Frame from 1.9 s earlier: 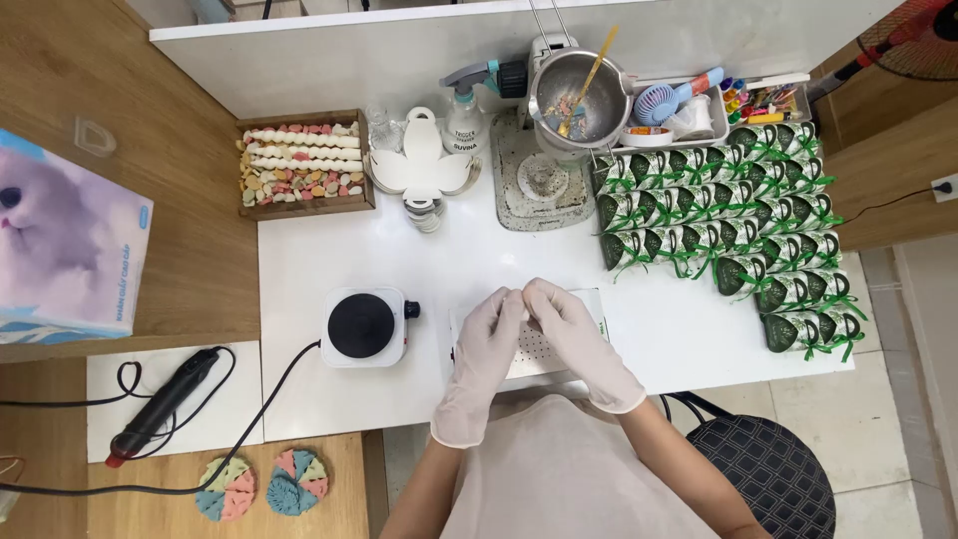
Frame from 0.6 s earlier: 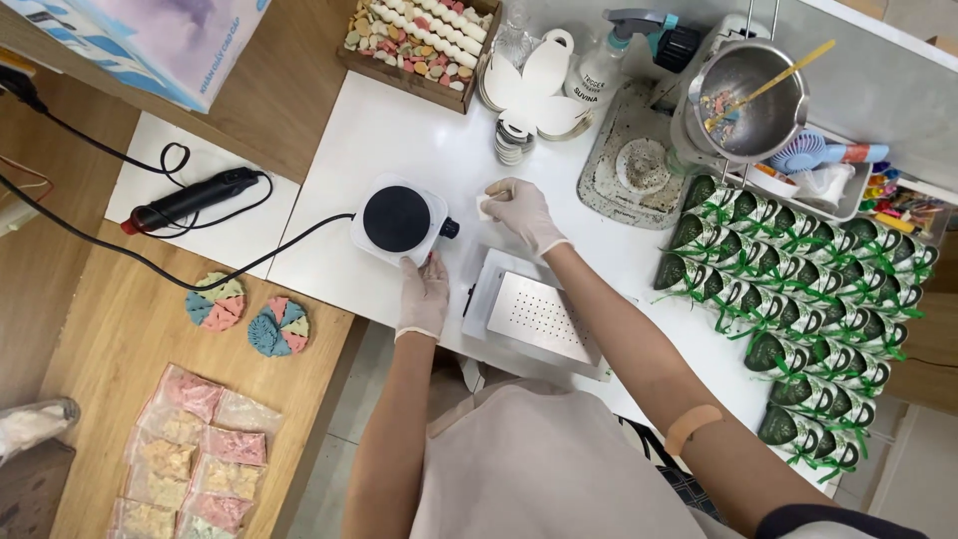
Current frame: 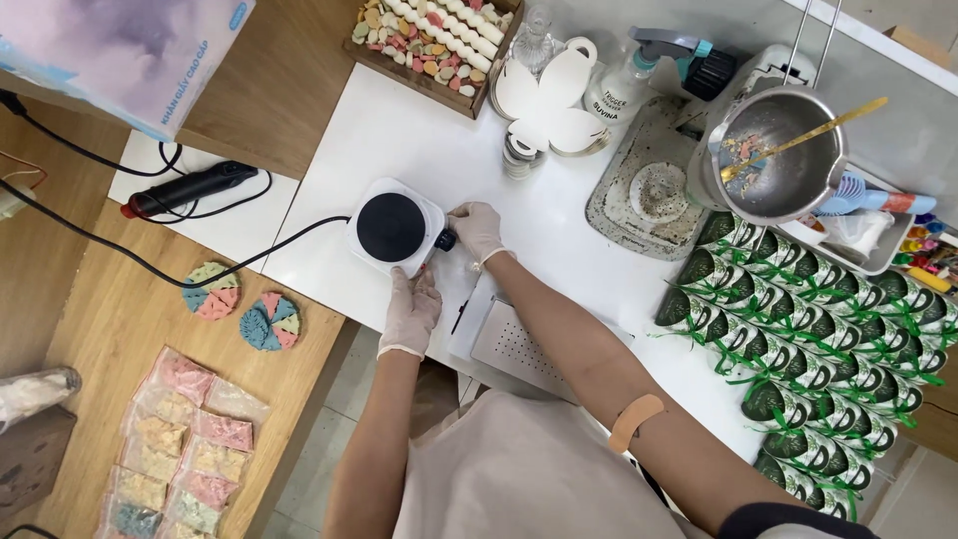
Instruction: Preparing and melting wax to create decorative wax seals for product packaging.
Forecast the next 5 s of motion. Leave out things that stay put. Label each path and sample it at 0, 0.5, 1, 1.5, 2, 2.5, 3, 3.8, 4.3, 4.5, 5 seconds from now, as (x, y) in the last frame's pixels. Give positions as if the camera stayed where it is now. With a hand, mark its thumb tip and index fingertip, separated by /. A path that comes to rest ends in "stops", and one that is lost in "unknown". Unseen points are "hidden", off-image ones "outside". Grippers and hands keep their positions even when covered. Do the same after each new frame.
steel melting pot with gold spoon: (775, 154) (775, 154) (775, 154) (775, 154) (775, 154) (806, 133) (735, 209) (392, 289) (397, 238) (396, 230) (400, 231)
left hand: (395, 269)/(415, 268) (399, 275)/(426, 272) (364, 352)/(386, 341) (352, 390)/(367, 377) (375, 341)/(392, 329) (364, 338)/(380, 330) (332, 296)/(366, 281) (417, 337)/(428, 353) (412, 288)/(428, 304) (409, 289)/(425, 292) (402, 290)/(424, 293)
right hand: (445, 220)/(450, 216) (470, 214)/(458, 213) (469, 272)/(458, 262) (414, 335)/(400, 326) (825, 208)/(827, 214) (772, 206)/(764, 191) (809, 256)/(784, 226) (540, 296)/(526, 256) (558, 327)/(549, 302) (545, 315)/(539, 293) (500, 299)/(492, 282)

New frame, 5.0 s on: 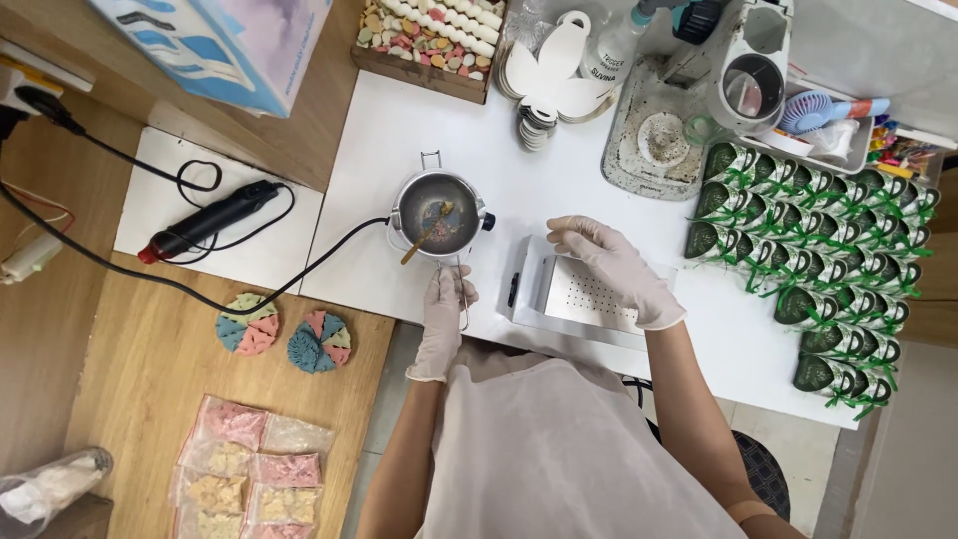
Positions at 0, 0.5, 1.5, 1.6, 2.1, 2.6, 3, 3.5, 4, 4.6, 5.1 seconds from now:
steel melting pot with gold spoon: (439, 214) (482, 209) stops
small white-tipped craft tool: hidden hidden hidden hidden hidden hidden outside outside outside (889, 85) (722, 48)
left hand: (448, 272)/(467, 272) (428, 286)/(397, 281) (709, 253)/(716, 243) (702, 247)/(710, 238) (686, 252)/(696, 247) (706, 257)/(717, 253) (683, 283)/(692, 278) (913, 341)/(951, 319) (849, 439)/(897, 424) (694, 469)/(721, 451) (677, 519)/(742, 479)
right hand: (567, 237)/(550, 228) (643, 243)/(627, 233) (944, 182)/(938, 179) (954, 146)/(955, 143) (912, 132)/(917, 130) (913, 148)/(919, 150) outside outside outside (936, 106)/(912, 104) (753, 37)/(736, 43)

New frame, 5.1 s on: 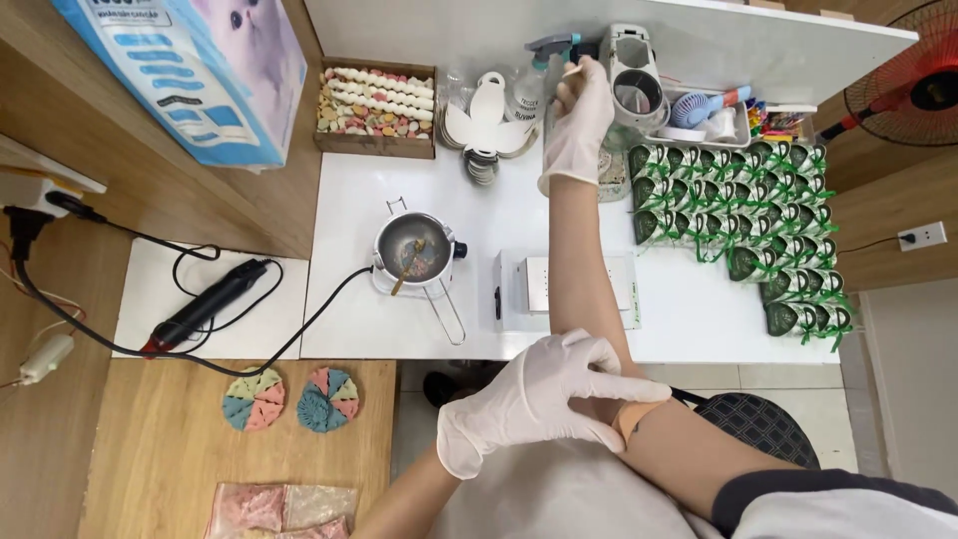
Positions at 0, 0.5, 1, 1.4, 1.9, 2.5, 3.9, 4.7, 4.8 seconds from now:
small white-tipped craft tool: (572, 72) (605, 87) (624, 99) (625, 107) (577, 129) (550, 173) (546, 185) stops
left hand: (619, 452)/(660, 394) (671, 416)/(707, 367) (691, 395)/(730, 331) (601, 343)/(592, 274) (433, 329)/(409, 328) (442, 312)/(466, 310) (438, 309)/(462, 304) stops
right hand: (591, 59)/(580, 66) (621, 76)/(616, 73) (641, 87)/(634, 88) (641, 98)/(636, 97) (590, 119)/(587, 121) (552, 167)/(545, 166) (552, 170)/(545, 174) stops

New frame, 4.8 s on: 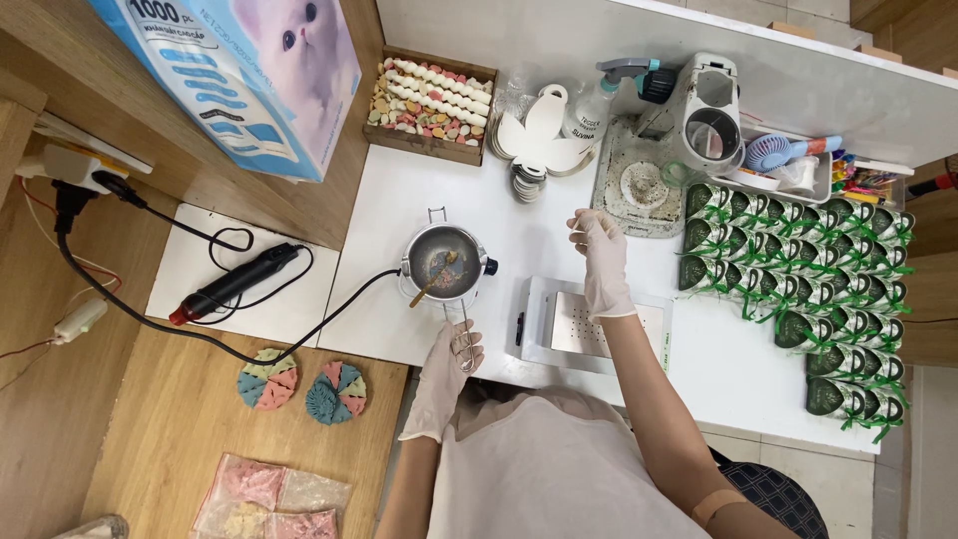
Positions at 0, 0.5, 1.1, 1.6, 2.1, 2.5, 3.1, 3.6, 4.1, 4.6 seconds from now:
small white-tipped craft tool: (578, 226) (568, 228) (503, 245) (511, 251) (504, 257) (493, 264) (503, 253) (500, 262) (502, 268) (507, 268)
right hand: (585, 215)/(577, 217) (572, 215)/(569, 219) (494, 247)/(496, 241) (503, 253)/(500, 248) (501, 258)/(499, 257) (490, 262)/(493, 260) (499, 256)/(496, 252) (501, 264)/(497, 259) (502, 267)/(498, 261) (509, 271)/(506, 264)

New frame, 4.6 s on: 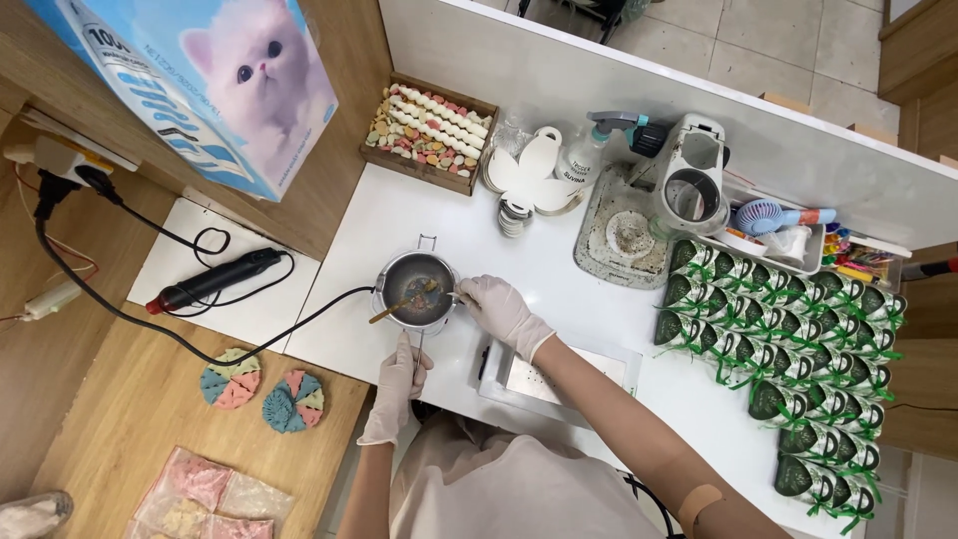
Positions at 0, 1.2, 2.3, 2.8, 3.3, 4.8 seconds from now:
small white-tipped craft tool: (463, 296) (462, 294) (460, 289) (447, 296) (446, 284) (436, 300)
left hand: (402, 335)/(425, 366) (399, 325)/(418, 358) (397, 316)/(408, 353) stops
right hand: (465, 300)/(462, 293) (461, 297)/(462, 288) (458, 292)/(457, 287) (447, 297)/(446, 293) (434, 283)/(442, 282) (432, 303)/(435, 297)

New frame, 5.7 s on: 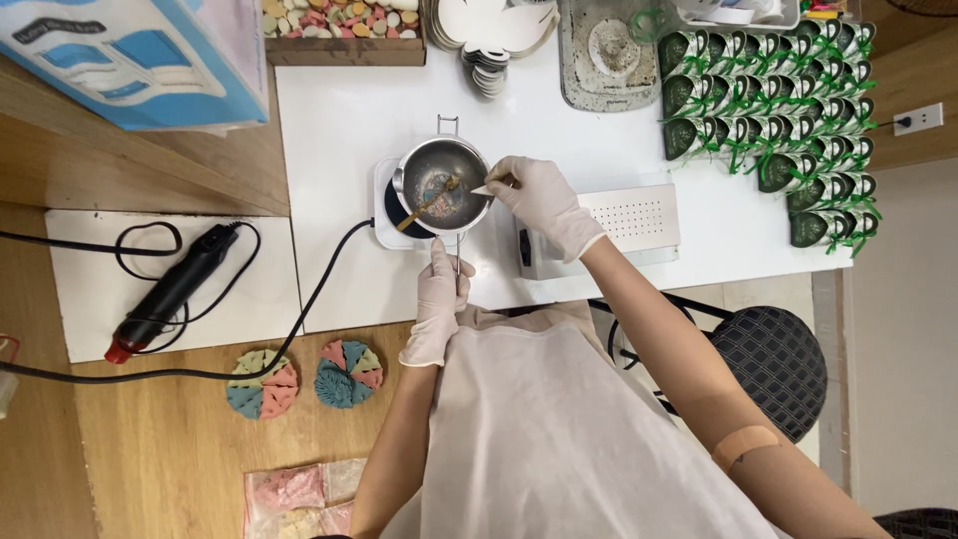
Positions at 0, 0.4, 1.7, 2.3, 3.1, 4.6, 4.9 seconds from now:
small white-tipped craft tool: (494, 186) (511, 176) (509, 183) (507, 183) (504, 181) (511, 170) (478, 153)
right hand: (492, 188)/(495, 182) (508, 177)/(512, 168) (510, 189)/(510, 179) (506, 189)/(507, 180) (505, 187)/(502, 179) (507, 178)/(503, 164) (478, 156)/(476, 150)

